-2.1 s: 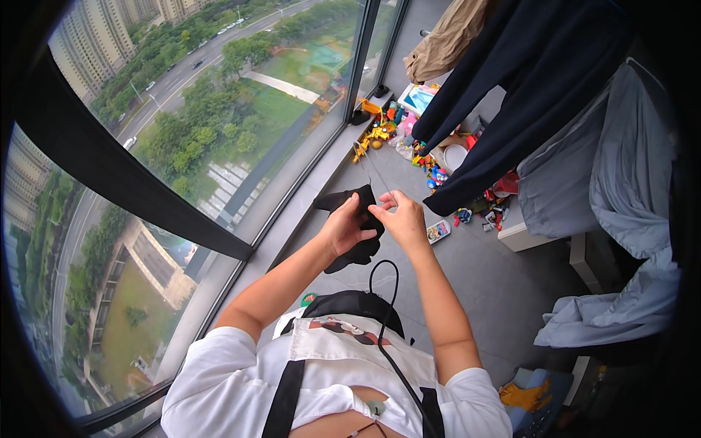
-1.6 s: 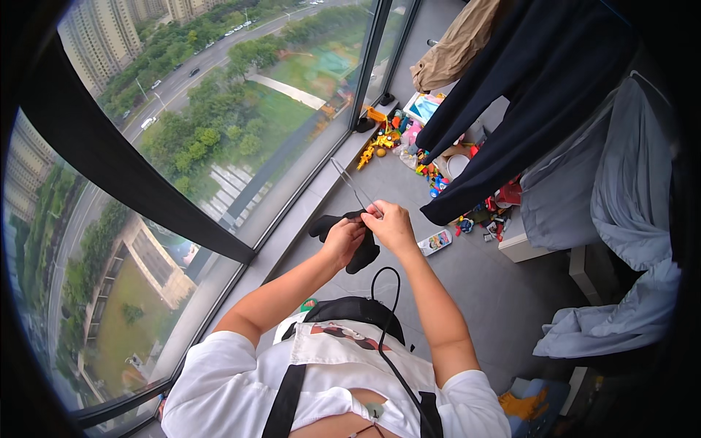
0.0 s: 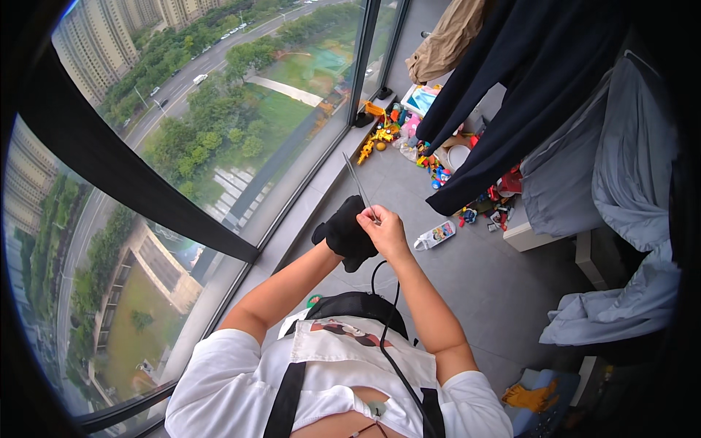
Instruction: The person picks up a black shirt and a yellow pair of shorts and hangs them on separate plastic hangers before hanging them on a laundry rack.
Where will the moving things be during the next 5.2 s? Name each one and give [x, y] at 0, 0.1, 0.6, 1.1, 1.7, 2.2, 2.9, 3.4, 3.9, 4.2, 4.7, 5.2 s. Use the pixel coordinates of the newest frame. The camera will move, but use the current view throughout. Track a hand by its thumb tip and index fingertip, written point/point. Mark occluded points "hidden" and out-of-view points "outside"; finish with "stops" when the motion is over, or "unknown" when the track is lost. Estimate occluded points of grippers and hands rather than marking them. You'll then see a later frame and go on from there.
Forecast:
black T-shirt: [345, 232] [348, 232] [329, 229] [335, 216] [360, 214] [337, 215] [357, 216] [364, 207] [364, 190] [363, 195] [351, 196] [351, 225]
thin white hanger: [365, 199] [368, 200] [350, 216] [422, 218] [455, 228] [477, 228] [437, 205] [431, 203] [442, 179] [454, 165] [409, 203] [412, 233]
left hand: [373, 223]/[375, 225] [371, 228]/[370, 227] [345, 215]/[345, 214] [365, 226]/[368, 216] [394, 219]/[403, 191] [369, 198]/[377, 180] [396, 225]/[409, 200] [402, 216]/[415, 190] [402, 205]/[400, 183] [395, 211]/[397, 189] [380, 221]/[389, 199] [388, 242]/[398, 228]
right hand: [361, 216]/[366, 218] [367, 212]/[371, 215] [354, 241]/[362, 240] [441, 214]/[432, 220] [474, 232]/[464, 228] [494, 228]/[486, 220] [466, 204]/[448, 203] [461, 194]/[447, 196] [457, 187]/[454, 185] [461, 182]/[457, 182] [409, 238]/[403, 241] [378, 183]/[375, 188]

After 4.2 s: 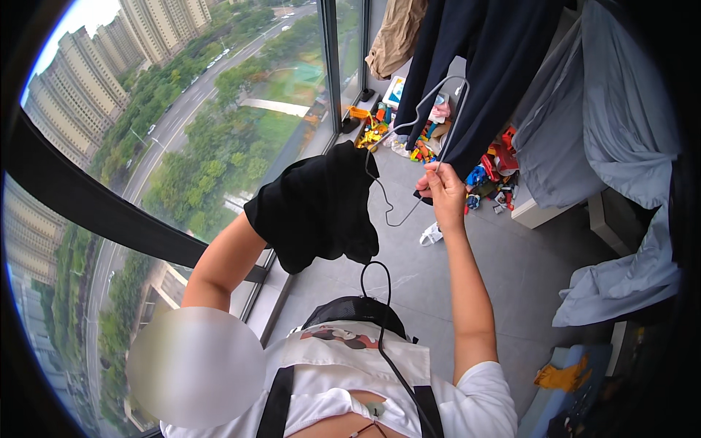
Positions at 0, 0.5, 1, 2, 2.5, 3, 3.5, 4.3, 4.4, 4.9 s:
black T-shirt: [315, 206] [304, 209] [326, 234] [368, 206] [383, 202] [372, 196] [378, 209] [374, 214] [357, 215] [358, 194]
thin white hanger: [412, 155] [365, 206] [383, 234] [345, 218] [321, 172] [307, 173] [313, 191] [321, 193] [315, 192] [304, 183]
left hand: [351, 216]/[351, 194] [336, 228]/[344, 205] [358, 247]/[369, 230] [333, 213]/[337, 210] [333, 176]/[336, 174] [324, 172]/[329, 169] [316, 196]/[314, 196] [321, 197]/[315, 198] [320, 194]/[316, 194] [305, 185]/[302, 185]
right hand: [428, 171]/[424, 172] [387, 238]/[384, 242] [349, 188]/[351, 193] [430, 141]/[435, 144] [434, 230]/[441, 222] [444, 200]/[433, 196] [464, 180]/[463, 174] [437, 201]/[440, 196] [399, 231]/[401, 228] [421, 213]/[428, 206]

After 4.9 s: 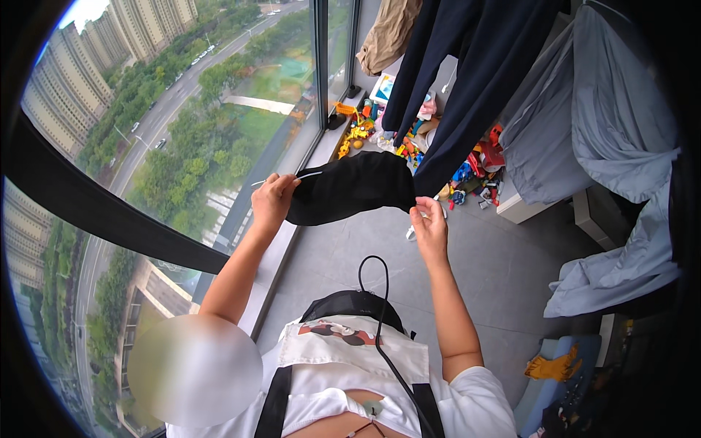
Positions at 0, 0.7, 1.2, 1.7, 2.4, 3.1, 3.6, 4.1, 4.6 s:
black T-shirt: [350, 188] [342, 226] [341, 202] [349, 206] [334, 213] [333, 207] [348, 213] [338, 203] [346, 205]
thin white hanger: [296, 177] [310, 196] [296, 189] [296, 192] [313, 184] [302, 172] [310, 180] [315, 172] [319, 167]
left hand: [297, 180]/[294, 179] [307, 200]/[302, 200] [297, 194]/[292, 194] [294, 195]/[288, 196] [308, 185]/[299, 187] [299, 174]/[293, 173] [303, 180]/[299, 179] [312, 173]/[306, 173] [313, 171]/[310, 172]
right hand: [415, 207]/[420, 200] [366, 210]/[373, 193] [399, 202]/[402, 203] [437, 182]/[434, 196] [416, 197]/[417, 196] [413, 211]/[417, 198] [448, 199]/[444, 191] [414, 192]/[411, 190] [376, 232]/[378, 226]

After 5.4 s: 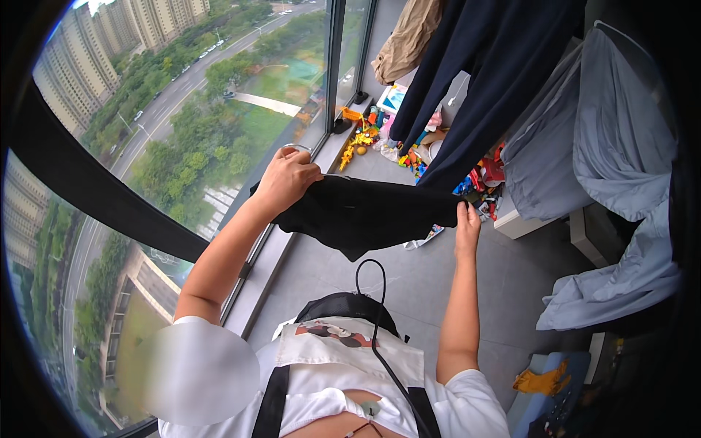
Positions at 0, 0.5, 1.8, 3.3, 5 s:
black T-shirt: [359, 214] [350, 219] [377, 212] [370, 217] [414, 89]
thin white hanger: [324, 174] [332, 170] [435, 188] [421, 172] outside
left hand: [319, 175]/[316, 174] [340, 183]/[332, 182] [278, 137]/[286, 141] [271, 142]/[270, 134] [322, 8]/[329, 9]
right hand: [457, 202]/[452, 203] [411, 218]/[415, 204] [470, 234]/[470, 224] [457, 216]/[460, 205] [538, 78]/[538, 83]

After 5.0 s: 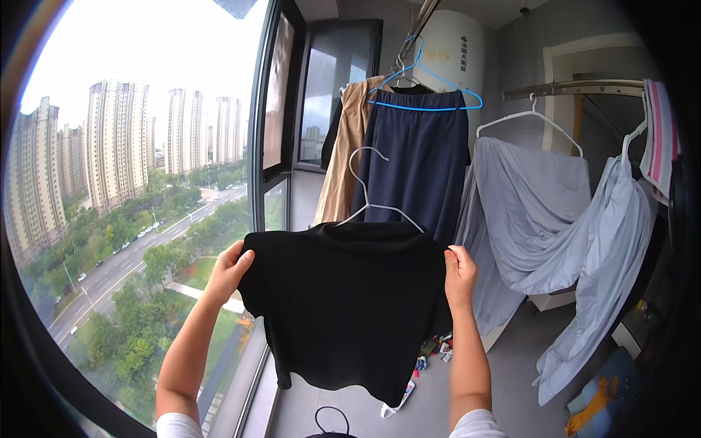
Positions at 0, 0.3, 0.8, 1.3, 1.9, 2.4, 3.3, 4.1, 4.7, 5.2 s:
black T-shirt: [345, 307] [372, 260] [393, 204] [421, 162] [445, 181] [568, 334] stops
thin white hanger: [369, 208] [404, 155] [414, 78] [421, 25] [441, 36] [462, 49] hidden hidden hidden hidden
left hand: [254, 252]/[259, 247] [288, 198]/[295, 200] [310, 117]/[316, 120] [326, 51]/[334, 59] [353, 75]/[353, 72] [298, 116]/[306, 108] [348, 361]/[349, 359] [537, 408]/[537, 410] [580, 389]/[578, 391] [601, 372]/[599, 375]
right hand: [446, 250]/[448, 251] [473, 199]/[474, 204] [491, 125]/[497, 135] [507, 70]/[516, 83] [536, 100]/[541, 104] [557, 186]/[561, 185] [500, 415]/[496, 415] unknown

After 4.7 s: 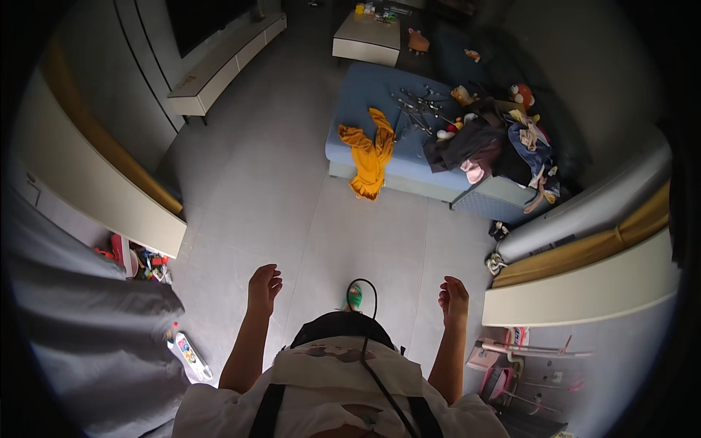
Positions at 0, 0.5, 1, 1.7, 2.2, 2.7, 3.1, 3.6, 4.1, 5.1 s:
mustard yellow shorts: [369, 157] [369, 157] [369, 157] [369, 157] [363, 163] [370, 138] [382, 70] [392, 106] [396, 127] [371, 106]
left hand: [270, 268]/[274, 266] [304, 179]/[306, 180] [308, 120]/[309, 122] [364, 172]/[363, 174] [384, 221]/[384, 222] [377, 204]/[373, 205] [373, 181]/[350, 190] [368, 106]/[364, 99] [375, 84]/[372, 78] [342, 126]/[332, 121]
right hand: [449, 280]/[446, 278] [439, 171]/[435, 172] [418, 152]/[416, 155] [397, 159]/[394, 158] [381, 174]/[369, 167] [365, 114]/[363, 117] [413, 25]/[405, 24] [381, 65]/[368, 55] [382, 101]/[373, 98] [365, 39]/[358, 38]

